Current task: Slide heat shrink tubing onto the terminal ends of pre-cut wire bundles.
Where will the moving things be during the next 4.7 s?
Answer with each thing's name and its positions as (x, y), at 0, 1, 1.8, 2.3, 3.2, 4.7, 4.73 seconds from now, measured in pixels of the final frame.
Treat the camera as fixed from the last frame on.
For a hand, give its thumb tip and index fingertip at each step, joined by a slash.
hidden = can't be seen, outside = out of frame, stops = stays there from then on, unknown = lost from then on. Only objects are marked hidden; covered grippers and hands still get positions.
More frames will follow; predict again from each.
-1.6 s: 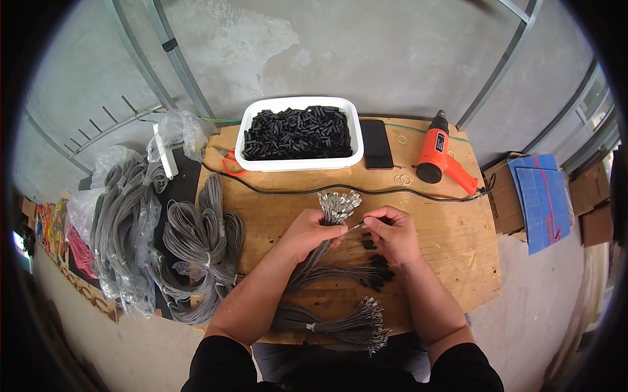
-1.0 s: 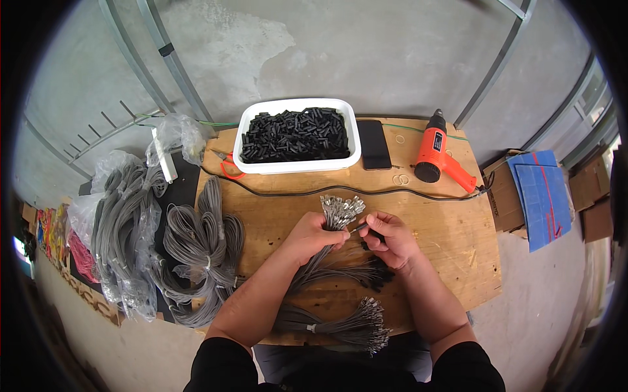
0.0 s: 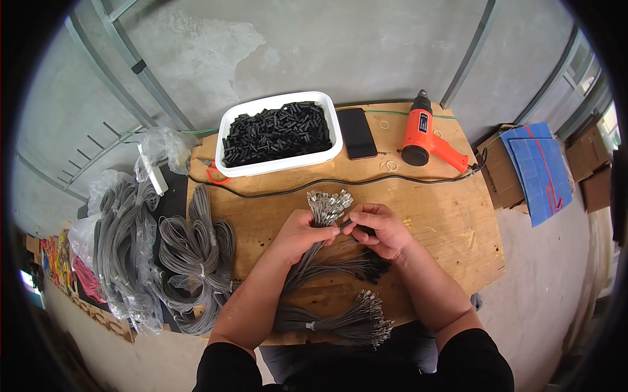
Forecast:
handful of black heat shrink tubes: (366, 224) (367, 212) (366, 215) (377, 214) (368, 215) stops

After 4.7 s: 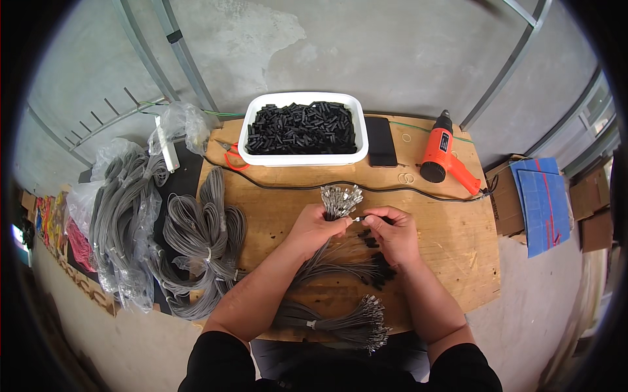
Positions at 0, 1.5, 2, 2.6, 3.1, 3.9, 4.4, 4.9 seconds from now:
gray wire bundle with metal terminals: (336, 209) (338, 211) (341, 213) (342, 216) (342, 217) (344, 216) (346, 217) (334, 212)
left hand: (350, 221)/(347, 221) (351, 222)/(351, 222) (352, 227)/(352, 225) (353, 232)/(356, 227) (353, 232)/(355, 228) (350, 228)/(355, 232) (352, 231)/(354, 235) (348, 227)/(348, 223)
right hand: (367, 218)/(365, 212) (375, 214)/(366, 215) (383, 208)/(376, 210) (365, 221)/(362, 217) (364, 220)/(365, 222) (379, 209)/(376, 211) (379, 211)/(380, 211) (374, 213)/(376, 217)

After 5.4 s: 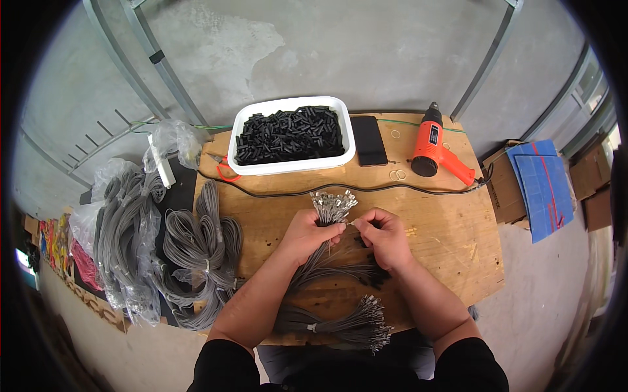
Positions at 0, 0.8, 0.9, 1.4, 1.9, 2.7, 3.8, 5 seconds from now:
black heat shrink tube: hidden hidden hidden hidden (366, 214) (358, 219) (355, 223) (357, 225)
right hand: (357, 221)/(360, 225) (367, 222)/(370, 224) (366, 222)/(370, 224) (358, 225)/(359, 228) (370, 214)/(364, 208) (363, 220)/(362, 213) (361, 219)/(359, 215) (367, 213)/(361, 218)

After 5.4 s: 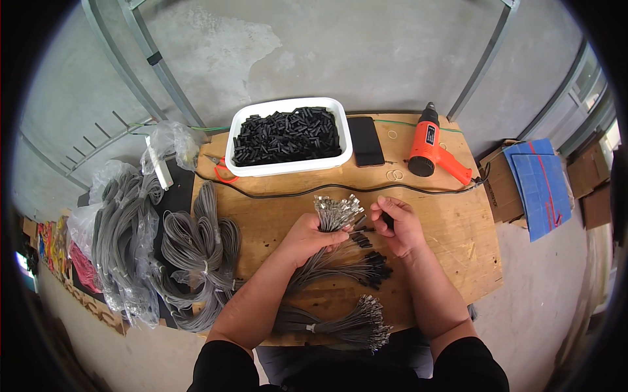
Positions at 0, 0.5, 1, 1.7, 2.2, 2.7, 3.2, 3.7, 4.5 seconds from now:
gray wire bundle with metal terminals: (333, 220) (326, 216) (319, 210) (327, 217) (330, 219) (331, 219) (332, 219) (327, 216) (327, 213)
handful of black heat shrink tubes: (388, 220) (383, 217) (377, 222) (369, 228) (373, 226) (377, 225) (375, 226) (384, 219) (373, 224)
left hand: (347, 234)/(348, 231) (339, 229)/(343, 225) (331, 220)/(337, 217) (342, 237)/(342, 230) (344, 247)/(342, 236) (342, 235)/(340, 235) (343, 237)/(341, 236) (340, 232)/(338, 231) (341, 227)/(339, 228)
right hand: (382, 198)/(375, 207) (369, 211)/(367, 213) (351, 244)/(359, 245) (350, 229)/(355, 230) (355, 227)/(363, 231) (356, 231)/(357, 226) (359, 228)/(359, 231) (382, 206)/(377, 203) (372, 209)/(365, 206)

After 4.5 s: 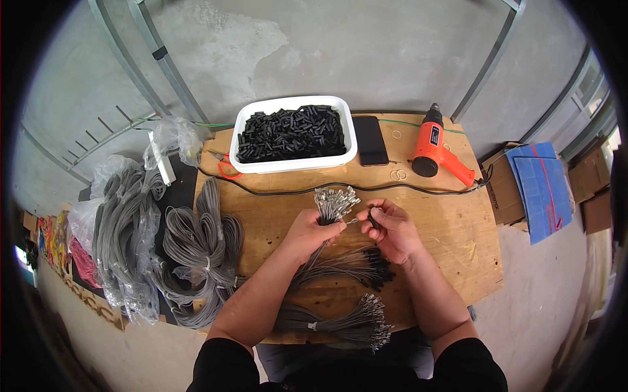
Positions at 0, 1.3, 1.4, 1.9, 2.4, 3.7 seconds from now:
gray wire bundle with metal terminals: (331, 212) (331, 212) (331, 212) (333, 212) (333, 213) (340, 221)
handful of black heat shrink tubes: (376, 223) (381, 218) (381, 218) (382, 220) (382, 219) (392, 221)
black heat shrink tube: (370, 214) (359, 219) (359, 220) (358, 223) (359, 222) hidden
left hand: (344, 225)/(342, 227) (343, 225)/(340, 230) (343, 227)/(340, 231) (344, 227)/(340, 231) (345, 229)/(344, 229) (348, 239)/(350, 234)
right hand: (376, 208)/(368, 205) (364, 217)/(361, 210) (364, 218)/(361, 210) (364, 223)/(362, 217) (366, 222)/(363, 216) (385, 203)/(381, 213)

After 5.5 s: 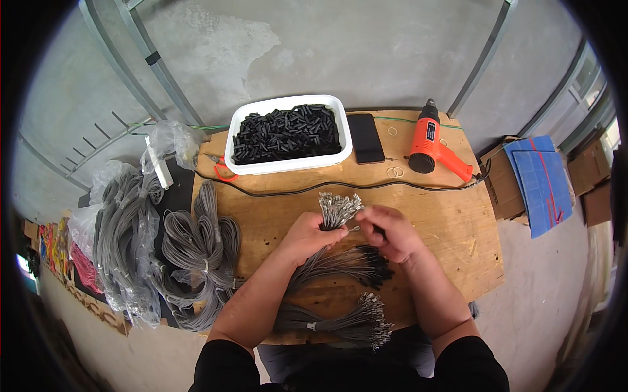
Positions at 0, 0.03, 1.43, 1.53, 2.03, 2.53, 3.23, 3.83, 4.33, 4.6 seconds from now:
handful of black heat shrink tubes: (379, 230) (380, 226) (378, 229) (378, 230) (376, 217) (377, 218) (377, 229) stops
black heat shrink tube: hidden hidden (359, 216) (357, 219) (354, 219) (354, 221) (359, 221) (354, 228) (355, 230) hidden

